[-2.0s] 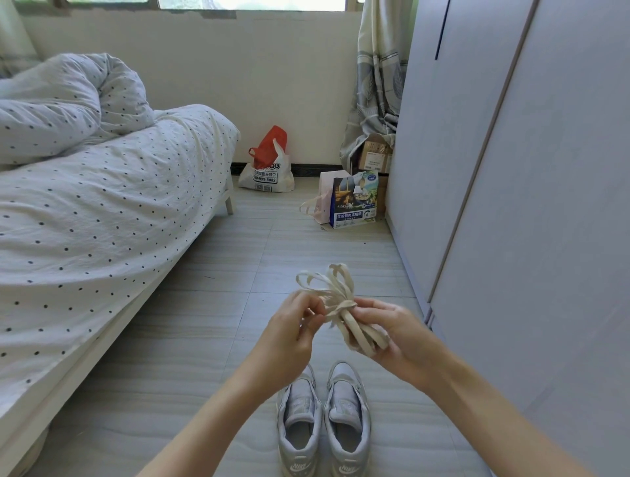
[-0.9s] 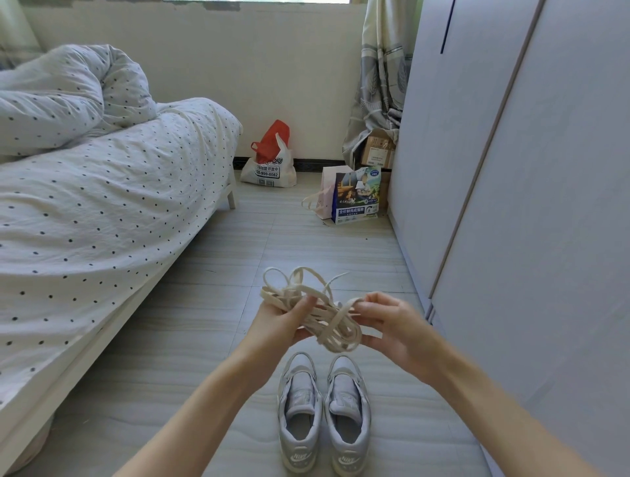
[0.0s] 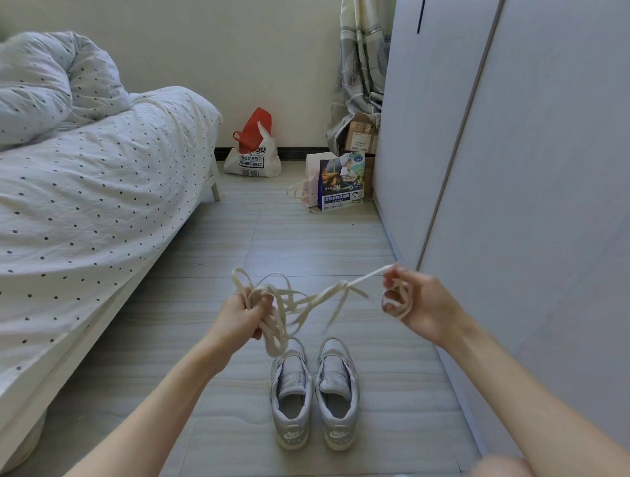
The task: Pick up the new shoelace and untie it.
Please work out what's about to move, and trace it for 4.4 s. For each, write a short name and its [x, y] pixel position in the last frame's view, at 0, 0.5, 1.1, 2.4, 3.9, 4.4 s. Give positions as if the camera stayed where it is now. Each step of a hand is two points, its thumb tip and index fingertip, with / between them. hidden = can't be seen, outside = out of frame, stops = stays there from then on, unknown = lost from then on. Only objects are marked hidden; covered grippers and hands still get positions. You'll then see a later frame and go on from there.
cream flat shoelace: [281, 310] [404, 345] [413, 357] [349, 304] [341, 289] [334, 395]
cream flat shoelace: [320, 297] [425, 327] [436, 387] [422, 368] [408, 405] [389, 435]
left hand: [269, 295]/[271, 307] [378, 330]/[371, 301] [416, 329]/[416, 332] [339, 317]/[336, 323] [310, 266]/[314, 276] [315, 352]/[311, 358]
right hand: [388, 269]/[384, 277] [458, 258]/[442, 262] [458, 249]/[447, 253] [439, 256]/[440, 259] [416, 323]/[411, 338] [367, 397]/[372, 408]

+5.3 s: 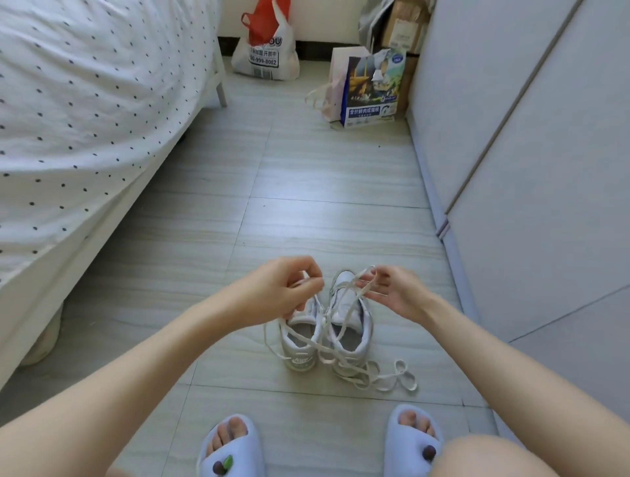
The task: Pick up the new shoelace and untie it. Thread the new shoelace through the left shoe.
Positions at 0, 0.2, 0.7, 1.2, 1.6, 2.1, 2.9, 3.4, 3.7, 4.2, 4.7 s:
cream flat shoelace: [300, 339] [302, 346] [321, 369] [329, 345] [331, 342] [350, 323] [359, 253] [321, 263] [314, 281] [303, 335] [309, 343]
cream flat shoelace: [359, 344] [370, 283] [442, 236] [434, 217] [434, 218] [393, 304] stops
white sneaker: [300, 332] [300, 332] [300, 332] [300, 332] [300, 332] [300, 332] [300, 332] [300, 332] [300, 332] [293, 368] [291, 412]
left hand: [324, 282]/[319, 292] [330, 260]/[328, 271] [366, 268]/[365, 273] [355, 251]/[354, 256] [354, 253]/[353, 260] [392, 227]/[396, 232] [299, 252]/[304, 260] [250, 261]/[259, 275] [276, 297]/[277, 314] [272, 346]/[270, 366] [249, 359]/[253, 367]
right hand: [373, 272]/[369, 274] [424, 211]/[423, 213] [586, 67]/[592, 53] outside outside [403, 233]/[395, 239] [383, 253]/[377, 268] [341, 265]/[344, 283] [320, 281]/[320, 296] [313, 342]/[315, 351] [333, 331]/[329, 344]

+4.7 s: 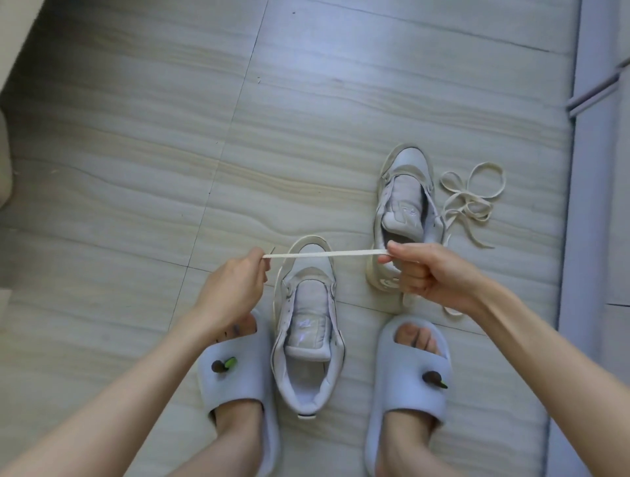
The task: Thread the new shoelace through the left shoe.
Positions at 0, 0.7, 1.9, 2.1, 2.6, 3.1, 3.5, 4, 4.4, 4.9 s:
cream flat shoelace: [345, 253] [351, 242] [364, 251] [364, 251] [356, 244] [354, 241] [349, 237] [339, 244] [342, 247] [342, 259]
white sneaker: [308, 327] [308, 327] [308, 322] [303, 312] [300, 290] [299, 286] [298, 285] [298, 284] [298, 283] [289, 264]
left hand: [257, 258]/[263, 267] [245, 256]/[256, 271] [278, 269]/[274, 275] [280, 259]/[275, 261] [276, 247]/[280, 242] [287, 258]/[279, 227] [274, 255]/[278, 238] [272, 255]/[275, 236] [276, 257]/[279, 235] [269, 230]/[269, 230]
right hand: [387, 245]/[377, 263] [401, 236]/[390, 247] [290, 292]/[288, 285] [289, 281]/[288, 273] [298, 255]/[283, 249] [299, 250]/[285, 248] [288, 243]/[289, 241] [360, 253]/[360, 259] [379, 227]/[381, 232] [396, 255]/[410, 258]

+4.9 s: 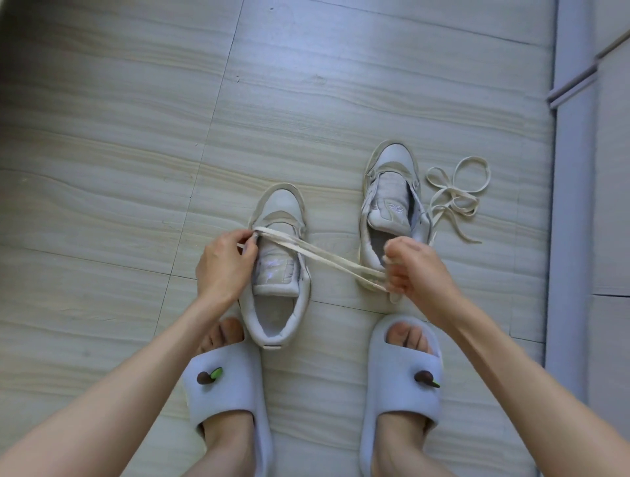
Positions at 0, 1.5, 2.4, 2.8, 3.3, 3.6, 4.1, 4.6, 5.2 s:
cream flat shoelace: [330, 260] [362, 284] [307, 217] [326, 213] [327, 184] [333, 194] [331, 188] [348, 202] [348, 225]
white sneaker: [393, 208] [402, 158] stops
left hand: [254, 233]/[254, 233] [253, 242]/[256, 238] [249, 193]/[255, 207] [278, 207]/[280, 224] [236, 165]/[231, 179] [232, 168]/[239, 182] [214, 124]/[208, 152] [275, 188]/[276, 162] [327, 249]/[335, 256]
right hand: [384, 253]/[397, 256] [423, 184]/[421, 202] [323, 204]/[321, 209] [370, 202]/[366, 199] [413, 199]/[397, 203] [445, 210]/[424, 212] [438, 245]/[420, 242] [418, 208]/[400, 221] [415, 186]/[397, 192]

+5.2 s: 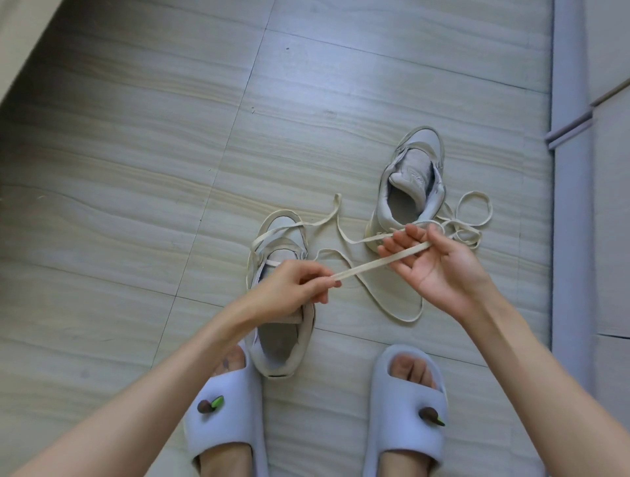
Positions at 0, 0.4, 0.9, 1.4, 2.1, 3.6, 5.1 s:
cream flat shoelace: [354, 256] [344, 253] [331, 249] [330, 243] [327, 245] [359, 273] [277, 273]
white sneaker: [282, 300] [282, 300] [282, 300] [280, 295] [281, 296] [292, 309] [292, 309]
left hand: [334, 280]/[341, 287] [307, 262]/[307, 265] [322, 273]/[315, 269] [311, 280]/[311, 285] [296, 260]/[298, 253] [275, 263]/[273, 264] [172, 237]/[177, 242]
right hand: [421, 221]/[404, 228] [370, 255]/[349, 269] [318, 272]/[323, 275] [328, 246]/[329, 249] [317, 260]/[326, 257] [461, 274]/[455, 266] [316, 282]/[325, 286]

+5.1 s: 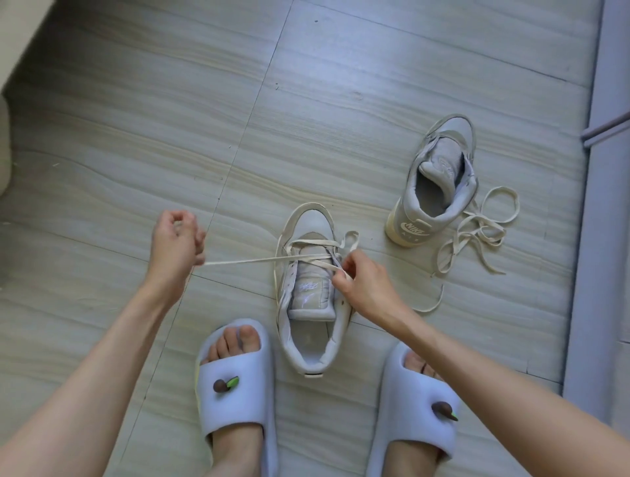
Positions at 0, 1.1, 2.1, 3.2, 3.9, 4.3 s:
cream flat shoelace: [295, 258] [293, 247] [314, 265] [334, 277] [376, 367] hidden
left hand: [192, 214]/[197, 219] [193, 204]/[188, 219] [289, 254]/[288, 253] [287, 251]/[292, 242] [295, 121]/[302, 158] unknown
right hand: [335, 269]/[344, 274] [329, 267]/[345, 281] [335, 282]/[342, 301] [417, 277]/[424, 304] unknown

